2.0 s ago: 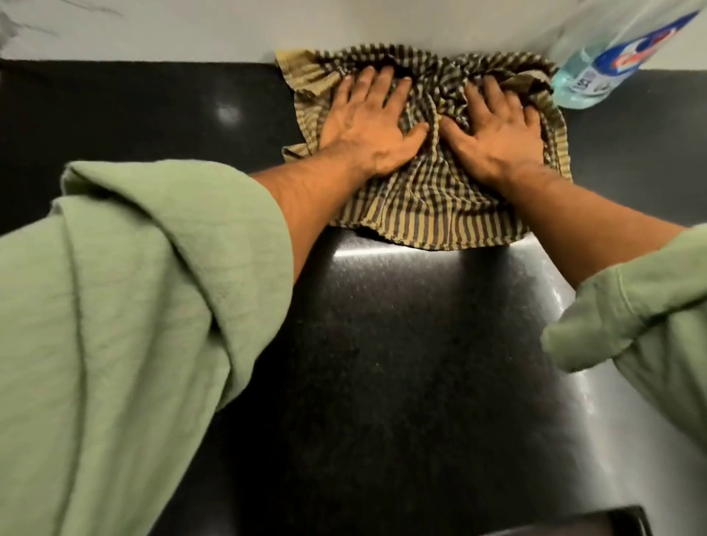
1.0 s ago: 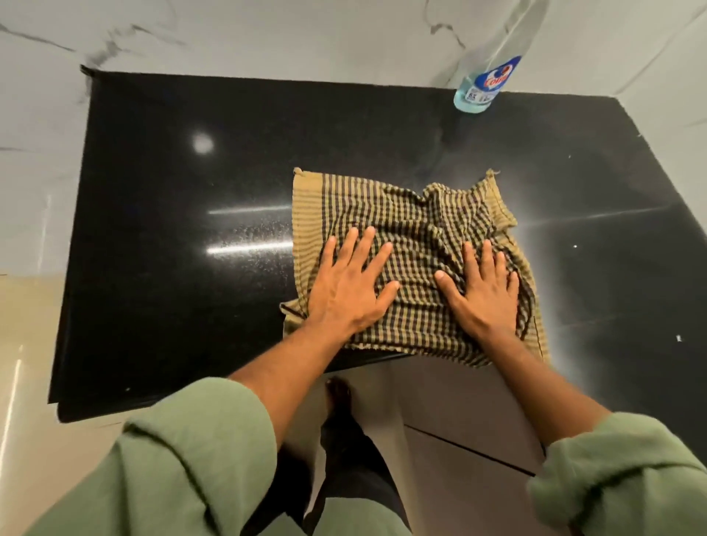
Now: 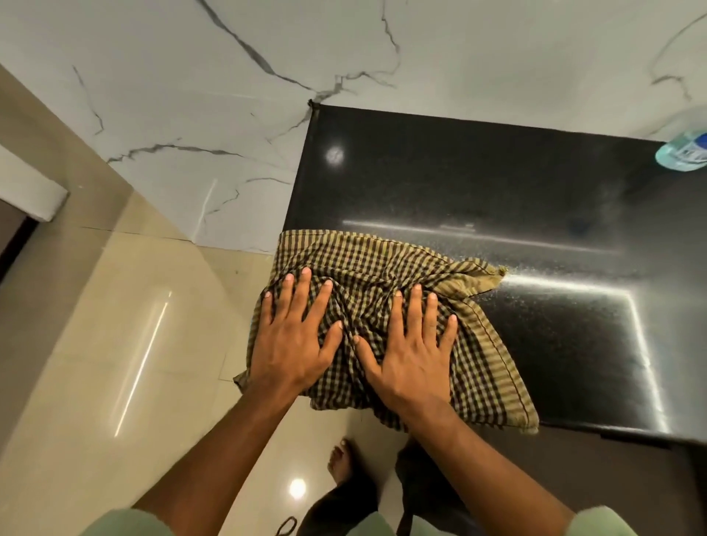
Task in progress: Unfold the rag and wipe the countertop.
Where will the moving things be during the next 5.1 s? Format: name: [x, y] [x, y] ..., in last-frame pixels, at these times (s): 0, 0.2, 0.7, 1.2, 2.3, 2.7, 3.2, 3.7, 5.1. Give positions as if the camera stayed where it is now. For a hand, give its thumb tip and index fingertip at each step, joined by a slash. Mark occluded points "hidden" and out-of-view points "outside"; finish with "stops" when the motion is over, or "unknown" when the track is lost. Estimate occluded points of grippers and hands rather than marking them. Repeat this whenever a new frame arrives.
tan and black checkered rag: [376, 326] [377, 316] [393, 198] [397, 164] [578, 184] [595, 230] [612, 352] [412, 333] [384, 159]
left hand: [335, 322]/[322, 281] [340, 300]/[325, 261] [362, 173]/[343, 146] [372, 131]/[351, 107] [587, 165]/[560, 134] [593, 227]/[566, 192] [599, 359]/[578, 307] [375, 327]/[356, 281] [362, 127]/[341, 110]
right hand: [362, 337]/[400, 296] [367, 307]/[400, 267] [391, 174]/[423, 152] [404, 135]/[424, 118] [598, 161]/[618, 144] [610, 223]/[630, 202] [626, 356]/[655, 331] [407, 341]/[445, 311] [381, 133]/[397, 115]

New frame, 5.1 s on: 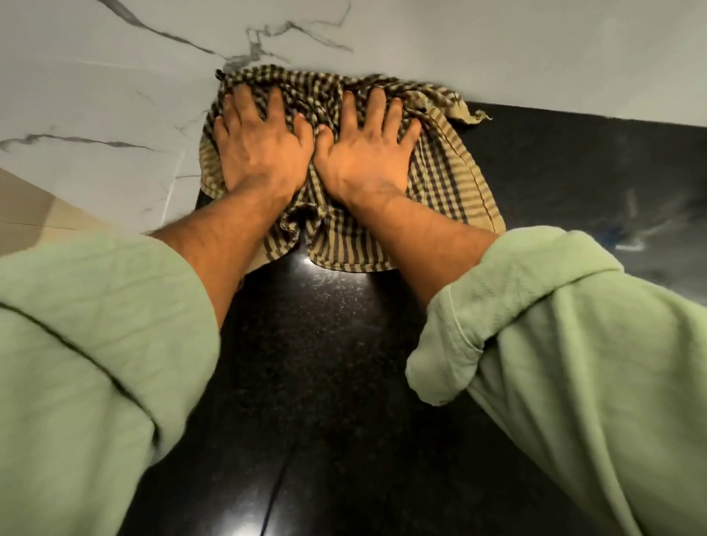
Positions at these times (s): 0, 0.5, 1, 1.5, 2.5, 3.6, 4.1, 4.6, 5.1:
tan and black checkered rag: [337, 166] [418, 159] [632, 192] [694, 324] [373, 486] [340, 190] [349, 175] [606, 209] [651, 367]
left hand: [298, 118]/[266, 87] [412, 130]/[366, 98] [642, 168]/[614, 131] [698, 310]/[669, 257] [314, 460]/[291, 384] [305, 156]/[276, 120] [328, 142]/[288, 103] [620, 191]/[585, 147] [663, 371]/[619, 306]
right hand: [327, 128]/[356, 94] [448, 140]/[462, 106] [668, 179]/[682, 145] outside [347, 482]/[403, 410] [326, 166]/[356, 123] [361, 150]/[388, 107] [636, 186]/[666, 155] [696, 362]/outside

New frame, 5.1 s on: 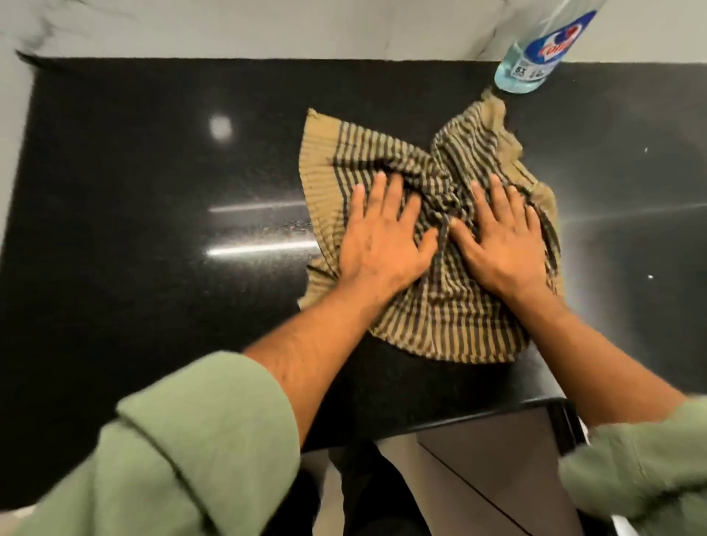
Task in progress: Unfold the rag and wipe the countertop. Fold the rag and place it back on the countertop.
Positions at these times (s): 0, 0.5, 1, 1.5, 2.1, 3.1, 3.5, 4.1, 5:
tan and black checkered rag: [436, 238] [303, 352] [179, 293] [301, 282] [293, 310] outside hidden hidden [189, 99]
left hand: [432, 232]/[408, 198] [251, 351]/[231, 294] [116, 267]/[76, 230] [257, 292]/[242, 243] [128, 316]/[124, 339] unknown
right hand: [457, 222]/[479, 186] [308, 365]/[359, 318] [156, 262]/[193, 207] [341, 263]/[374, 217] [438, 268]/[443, 285] unknown

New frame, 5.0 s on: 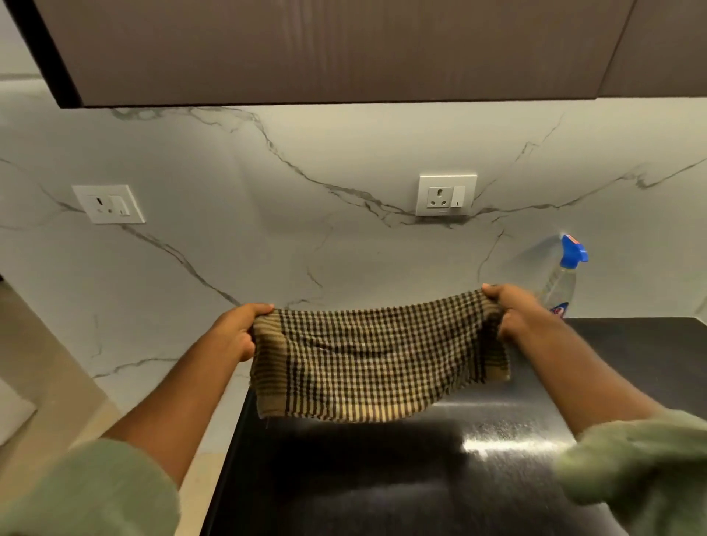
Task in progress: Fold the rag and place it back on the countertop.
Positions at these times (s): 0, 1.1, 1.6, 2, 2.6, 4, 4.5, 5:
tan and black checkered rag: [376, 359] [368, 358] [331, 364] [361, 349] [396, 391] [389, 331] [394, 340] [383, 370]
left hand: [275, 310]/[278, 317] [357, 303]/[374, 296] [285, 302]/[309, 294] [270, 286]/[287, 283] [318, 341]/[327, 332] [299, 314]/[300, 261] [299, 333]/[323, 344] [319, 391]/[323, 366]
right hand: [479, 291]/[483, 295] [396, 351]/[395, 313] [412, 377]/[408, 369] [449, 319]/[454, 310] [458, 333]/[400, 369] [476, 324]/[472, 317] [459, 309]/[445, 295] [437, 337]/[429, 335]

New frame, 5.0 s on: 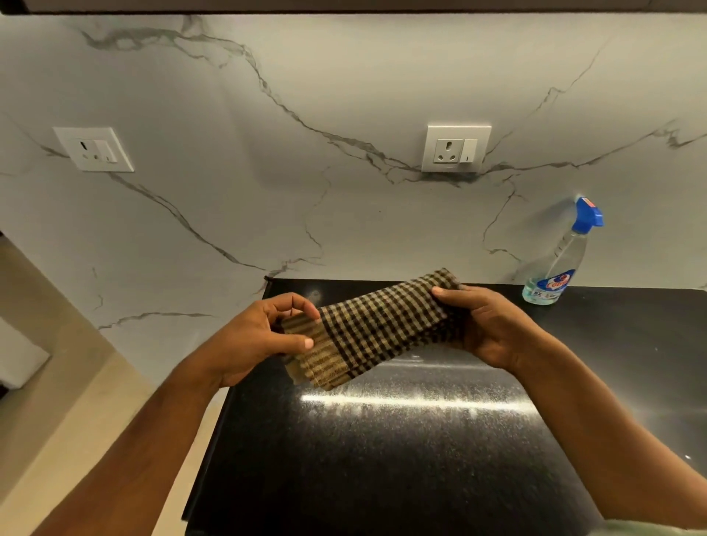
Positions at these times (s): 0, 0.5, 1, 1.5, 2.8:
tan and black checkered rag: [376, 328] [396, 335] [380, 382] [399, 377] [567, 316]
left hand: [309, 347]/[314, 323] [343, 338]/[418, 384] [388, 370]/[405, 363] [396, 408]/[405, 377] [562, 328]/[555, 307]
right hand: [434, 297]/[426, 296] [378, 325]/[361, 317] [400, 403]/[382, 401] [380, 337]/[381, 335] [587, 311]/[584, 299]

